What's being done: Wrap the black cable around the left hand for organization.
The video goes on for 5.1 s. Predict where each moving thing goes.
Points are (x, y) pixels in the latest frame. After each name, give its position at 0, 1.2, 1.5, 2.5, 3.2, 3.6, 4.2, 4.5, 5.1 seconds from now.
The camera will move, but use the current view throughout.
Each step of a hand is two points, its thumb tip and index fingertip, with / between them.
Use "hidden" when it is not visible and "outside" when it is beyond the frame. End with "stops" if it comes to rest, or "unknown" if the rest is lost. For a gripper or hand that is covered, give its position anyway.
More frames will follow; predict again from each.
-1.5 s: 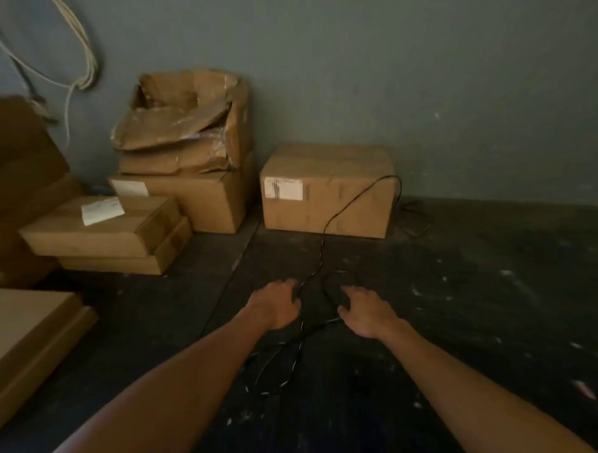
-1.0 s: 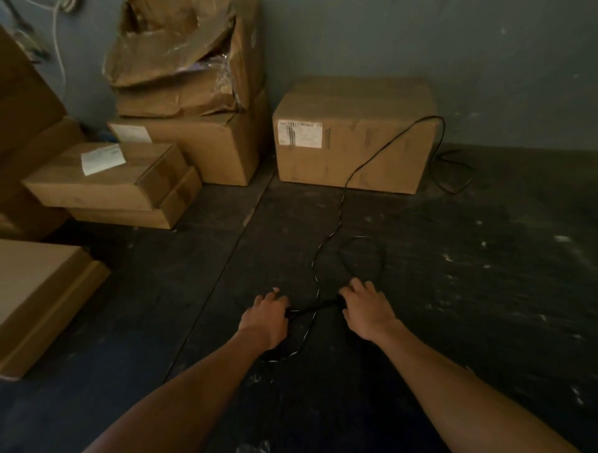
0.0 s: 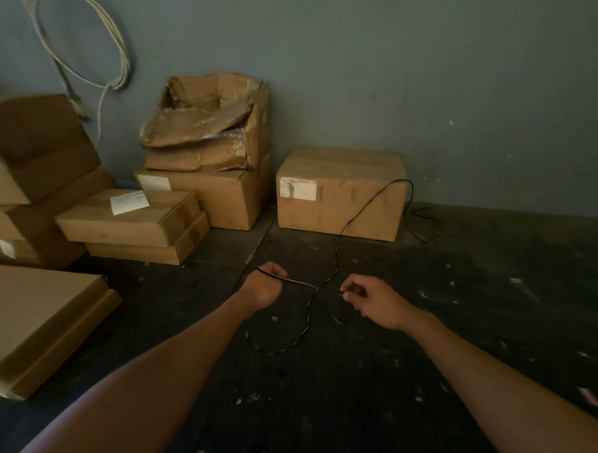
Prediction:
black cable: (314, 291) (368, 204) (380, 182) (336, 247) (337, 222) (331, 226) (312, 215) (303, 225) (323, 257)
left hand: (277, 281)/(287, 275) (365, 212)/(381, 228) (378, 182)/(402, 187) (325, 171)/(343, 160) (339, 217)/(367, 207) (348, 200)/(389, 188) (321, 164)/(350, 148) (313, 189)/(338, 180) (337, 236)/(370, 229)
right hand: (342, 294)/(338, 293) (380, 192)/(367, 192) (375, 187)/(360, 183) (331, 251)/(325, 258) (368, 157)/(366, 159) (378, 171)/(377, 185) (292, 298)/(294, 317) (306, 277)/(316, 294) (357, 180)/(359, 180)

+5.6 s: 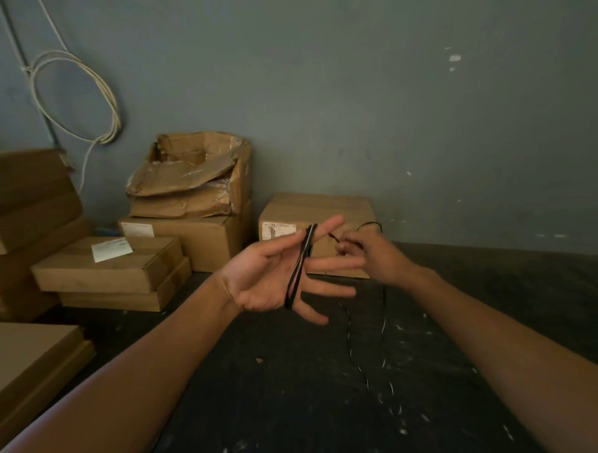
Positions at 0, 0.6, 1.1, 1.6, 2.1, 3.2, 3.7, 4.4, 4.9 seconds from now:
black cable: (299, 266) (280, 230) (282, 278) (301, 289) (313, 238) (317, 281) (323, 262) (312, 233) (309, 259)
left hand: (312, 238)/(346, 228) (285, 197)/(307, 182) (291, 249)/(313, 242) (314, 264)/(344, 257) (321, 207)/(355, 195) (330, 256)/(354, 249) (337, 237)/(372, 226) (316, 201)/(339, 190) (319, 233)/(338, 225)
right hand: (338, 245)/(336, 257) (267, 340)/(256, 351) (309, 249)/(306, 251) (334, 223)/(334, 223) (313, 298)/(302, 304) (338, 227)/(338, 227) (361, 228)/(354, 236) (290, 297)/(293, 319) (317, 263)/(332, 274)

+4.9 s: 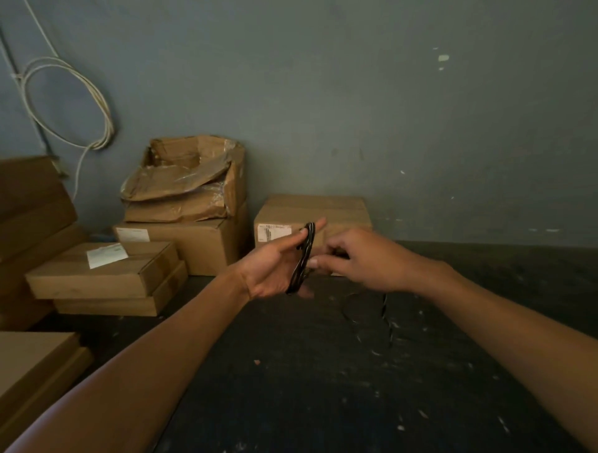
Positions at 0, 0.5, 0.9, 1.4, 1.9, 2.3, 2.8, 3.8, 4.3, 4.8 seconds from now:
black cable: (302, 259) (307, 282) (312, 266) (312, 239) (295, 255) (306, 292) (310, 286) (287, 249) (297, 283) (297, 277)
left hand: (311, 233)/(330, 224) (319, 259)/(342, 250) (326, 242)/(358, 231) (321, 210)/(351, 196) (300, 226)/(323, 217) (319, 269)/(341, 264) (324, 264)/(355, 256) (291, 220)/(313, 211) (309, 260)/(326, 255) (311, 253)/(341, 243)
right hand: (309, 262)/(324, 273) (333, 228)/(336, 227) (344, 223)/(340, 230) (299, 312)/(296, 328) (290, 304)/(299, 319) (327, 243)/(334, 240) (335, 232)/(333, 235) (286, 295)/(287, 315) (317, 247)/(321, 248) (329, 222)/(328, 230)

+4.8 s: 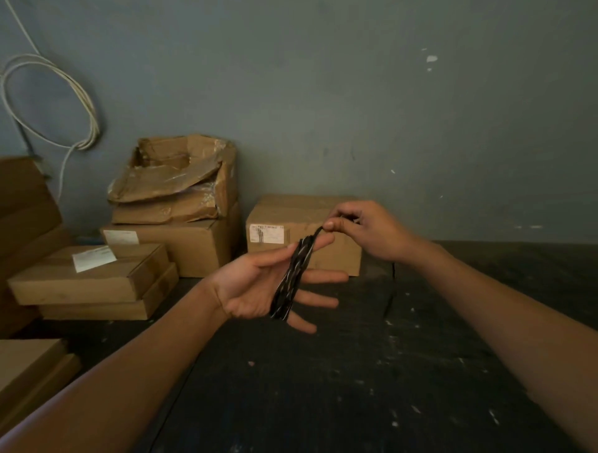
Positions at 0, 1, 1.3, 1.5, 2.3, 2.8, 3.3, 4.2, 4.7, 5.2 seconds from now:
black cable: (292, 277) (288, 244) (285, 261) (288, 275) (299, 280) (306, 247) (291, 257) (295, 304) (287, 234) (269, 237)
left hand: (306, 253)/(335, 242) (288, 213)/(313, 202) (289, 232)/(312, 224) (295, 251)/(318, 249) (311, 254)/(348, 244) (308, 217)/(338, 203) (292, 226)/(313, 215) (307, 284)/(343, 277) (289, 206)/(325, 190) (257, 212)/(274, 194)
right hand: (322, 222)/(321, 229) (273, 313)/(274, 331) (293, 278)/(301, 290) (306, 253)/(311, 254) (337, 238)/(337, 248) (298, 297)/(291, 307) (293, 308)/(290, 316) (342, 223)/(338, 233) (308, 277)/(296, 277) (293, 277)/(290, 275)

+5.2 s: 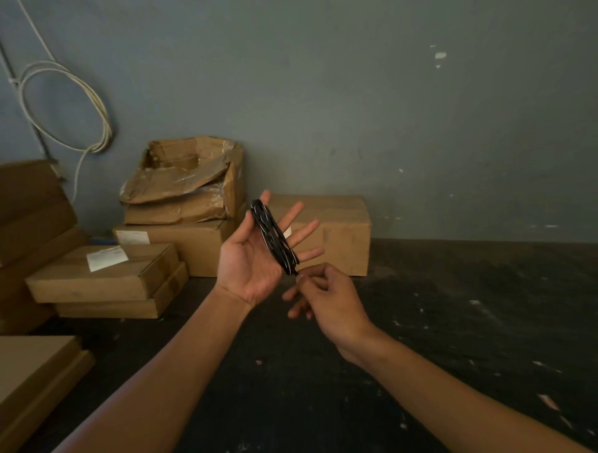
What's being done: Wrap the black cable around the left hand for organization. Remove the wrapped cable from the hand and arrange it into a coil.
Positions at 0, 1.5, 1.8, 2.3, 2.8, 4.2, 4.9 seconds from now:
black cable: (275, 237) (296, 271) (305, 282) (324, 319) (331, 328) (332, 367) (348, 391)
left hand: (263, 212)/(280, 195) (271, 254)/(279, 247) (278, 279)/(304, 286) (324, 342)/(335, 275) (326, 322)/(333, 318) (325, 345)/(325, 358) (341, 371)/(349, 384)
right hand: (299, 276)/(296, 275) (305, 298)/(297, 291) (322, 304)/(318, 302) (332, 324)/(330, 326) (339, 317)/(336, 328) (344, 364)/(338, 347) outside

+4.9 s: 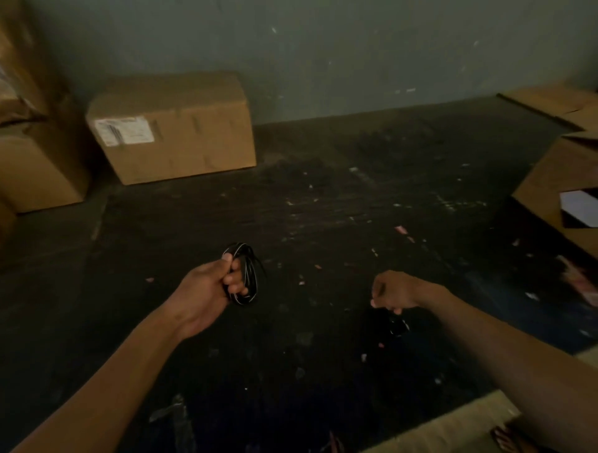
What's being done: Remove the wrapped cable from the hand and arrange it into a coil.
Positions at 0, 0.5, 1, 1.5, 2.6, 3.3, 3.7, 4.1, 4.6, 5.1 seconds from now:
black cable: (241, 274) (242, 280) (230, 282) (208, 262) (195, 259) (203, 249) (207, 245) (202, 253) (205, 243) (209, 240)
small black cable tie: (391, 322) (388, 314) (302, 280) (202, 253) (185, 246) (203, 264) (201, 252) (194, 252) (201, 253) (217, 257)
left hand: (231, 258)/(240, 267) (236, 265)/(246, 274) (222, 263)/(231, 274) (208, 253)/(224, 265) (179, 238)/(197, 253) (197, 240)/(207, 255) (198, 233)/(210, 249) (195, 231)/(218, 246) (196, 229)/(210, 247) (199, 226)/(208, 246)
right hand: (372, 303)/(375, 301) (391, 319)/(388, 316) (313, 275)/(302, 269) (220, 258)/(211, 249) (213, 250)/(209, 248) (216, 259)/(206, 259) (216, 243)/(220, 239) (212, 256)/(209, 253) (208, 242)/(217, 256) (221, 261)/(219, 265)

